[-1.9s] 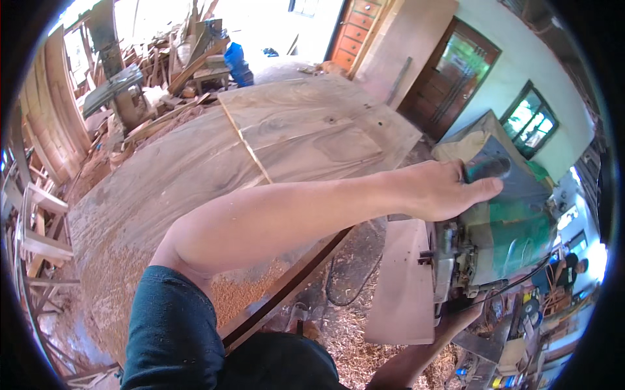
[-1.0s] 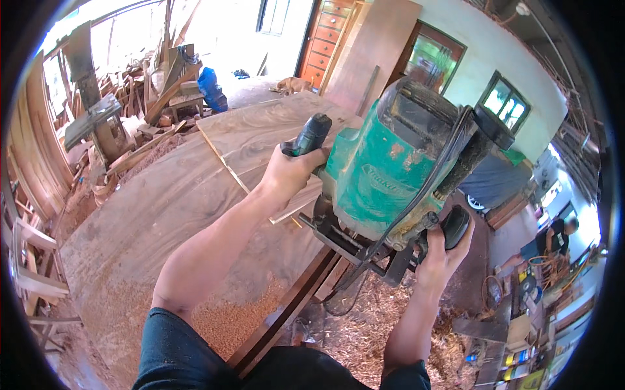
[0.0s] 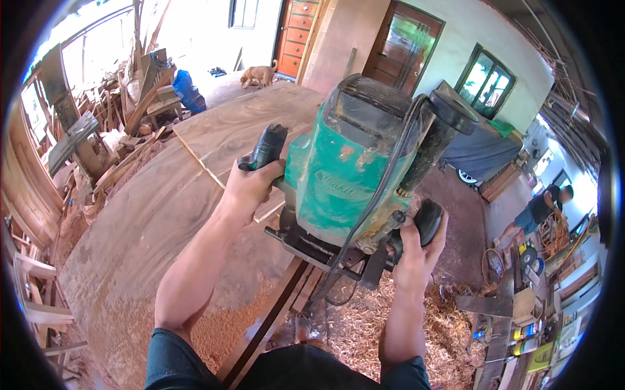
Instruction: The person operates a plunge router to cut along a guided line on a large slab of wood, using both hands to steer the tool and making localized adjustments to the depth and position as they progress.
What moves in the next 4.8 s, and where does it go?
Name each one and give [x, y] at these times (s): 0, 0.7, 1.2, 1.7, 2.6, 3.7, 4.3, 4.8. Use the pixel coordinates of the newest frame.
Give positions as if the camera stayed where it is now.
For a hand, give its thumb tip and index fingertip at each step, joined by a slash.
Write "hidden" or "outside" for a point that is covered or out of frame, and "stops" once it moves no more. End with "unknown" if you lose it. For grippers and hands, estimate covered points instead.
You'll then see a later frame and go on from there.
left hand: [282, 165]/[280, 174] [283, 157]/[284, 146] stops
right hand: [403, 219]/[420, 205] [483, 187]/[464, 179] [420, 101]/[444, 110] [423, 112]/[441, 109] [401, 206]/[387, 213] [434, 99]/[472, 127] [435, 116]/[445, 100] [422, 90]/[435, 99]

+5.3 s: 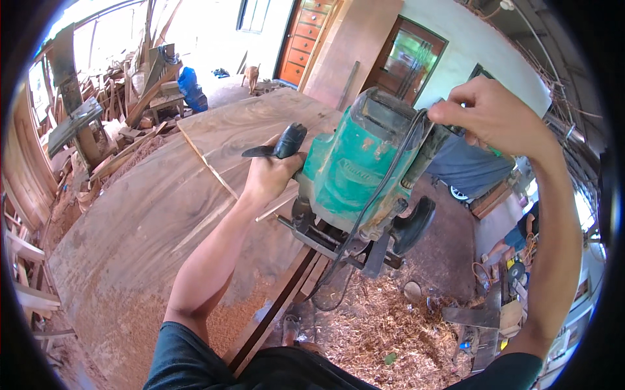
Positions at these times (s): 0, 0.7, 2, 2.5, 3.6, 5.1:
green Makita plunge router: [356, 177] [351, 177] [369, 176] [382, 181] [355, 176] [353, 176]
left hand: [301, 156]/[299, 140] [295, 156]/[294, 145] [438, 138]/[433, 110] [438, 133]/[422, 102] [459, 147]/[449, 133] [474, 143]/[448, 124]
right hand: [445, 121]/[448, 115] [456, 163]/[469, 133] [388, 219]/[414, 199] [387, 215]/[414, 197] [391, 220]/[410, 204] [393, 219]/[412, 205]

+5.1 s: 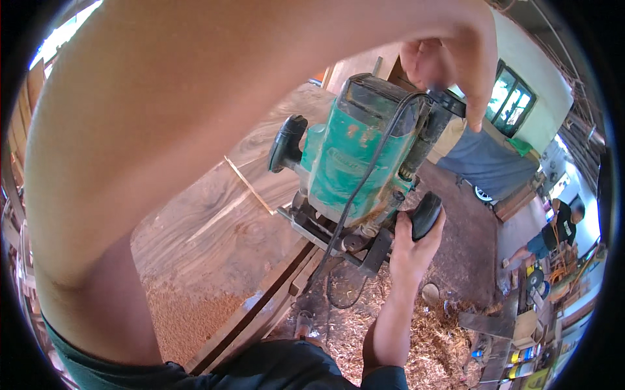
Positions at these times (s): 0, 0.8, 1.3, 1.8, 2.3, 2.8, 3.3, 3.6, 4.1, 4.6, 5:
left hand: [483, 129]/[456, 110] [482, 120]/[447, 103] [481, 121]/[444, 103] [478, 118]/[439, 94] [482, 138]/[435, 104] [490, 123]/[444, 113] [475, 136]/[440, 105] [469, 140]/[435, 119] [469, 135]/[435, 111] [461, 137]/[437, 112] [463, 131]/[448, 102]
right hand: [402, 215]/[424, 201] [405, 214]/[426, 201] [407, 213]/[424, 202] [401, 216]/[423, 201] [398, 216]/[407, 200] [429, 224]/[407, 197] [424, 212]/[427, 196] [413, 213]/[423, 202] [416, 216]/[431, 198] [409, 216]/[427, 198] [405, 213]/[420, 198]

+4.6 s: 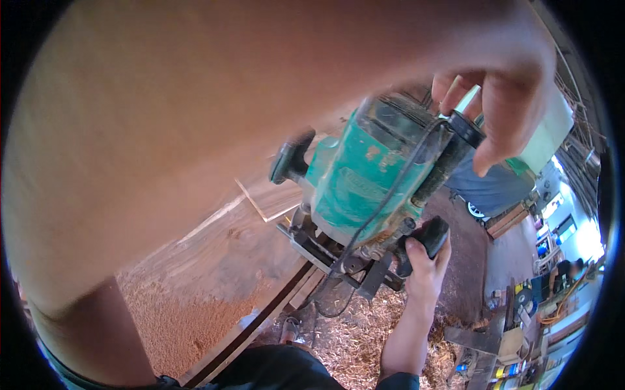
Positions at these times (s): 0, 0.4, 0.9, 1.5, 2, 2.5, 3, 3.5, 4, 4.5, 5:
left hand: [475, 172]/[451, 141] [477, 165]/[462, 131] [460, 153]/[461, 122] [480, 136]/[430, 102] [328, 117]/[319, 134] [327, 122]/[315, 137] [324, 128]/[312, 139] [472, 115]/[443, 110] [479, 180]/[442, 148] [503, 170]/[469, 114] [525, 203]/[486, 130]
right hand: [409, 239]/[427, 221] [406, 236]/[421, 221] [406, 234]/[420, 220] [411, 241]/[424, 225] [412, 234]/[425, 219] [422, 244]/[435, 226] [424, 248]/[435, 230] [418, 250]/[430, 234] [414, 247]/[430, 229] [405, 244]/[421, 230] [403, 240]/[417, 230]

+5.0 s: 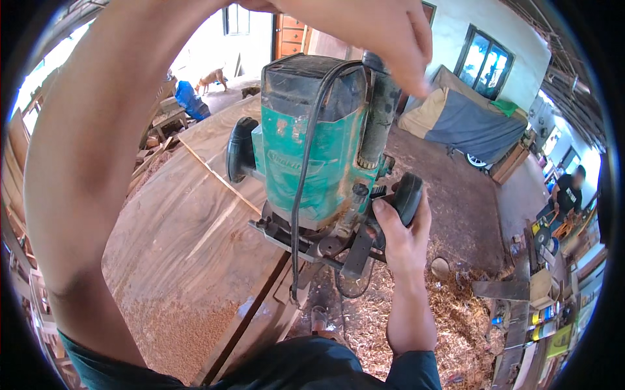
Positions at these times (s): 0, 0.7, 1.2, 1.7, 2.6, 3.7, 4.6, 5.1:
green Makita plunge router: [312, 166] [314, 161] [313, 164] [314, 163] [311, 162] [313, 162] [330, 159] [342, 164]
left hand: [462, 108]/[409, 56] [425, 101]/[383, 53] [441, 118]/[395, 38] [477, 84]/[381, 57] [465, 75]/[392, 53] [259, 71]/[254, 81] [262, 137]/[259, 130] [265, 138]/[261, 130]
right hand: [376, 199]/[392, 186] [377, 200]/[392, 187] [377, 199]/[393, 187] [378, 200]/[393, 183] [376, 201]/[391, 185] [386, 202]/[391, 185] [387, 196]/[373, 185] [388, 183]/[373, 178]

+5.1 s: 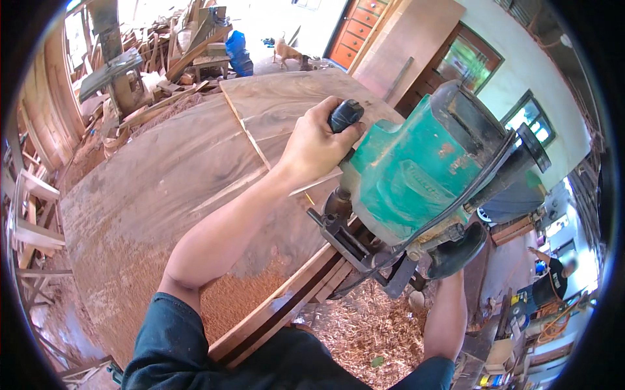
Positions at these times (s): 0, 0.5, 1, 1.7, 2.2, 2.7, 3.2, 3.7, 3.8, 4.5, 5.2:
green Makita plunge router: [415, 185] [406, 178] [407, 174] [406, 173] [412, 177] [418, 178] [414, 174] stops
left hand: [357, 128]/[350, 117] [357, 130]/[346, 117] [331, 225]/[320, 211] [327, 211]/[298, 225] [312, 219]/[333, 206] [317, 210]/[338, 210] [312, 220]/[336, 210] [313, 221]/[335, 214] [312, 222]/[337, 214] [335, 234]/[309, 216] [330, 216]/[333, 192]
right hand: [442, 218]/[427, 206] [467, 227]/[453, 211] [437, 249]/[458, 223] [442, 243]/[480, 220] [443, 246]/[487, 220] [450, 249]/[488, 223] [446, 253]/[484, 224] [446, 249]/[487, 224] [447, 247]/[489, 224] [448, 248]/[488, 225] [456, 251]/[487, 220]

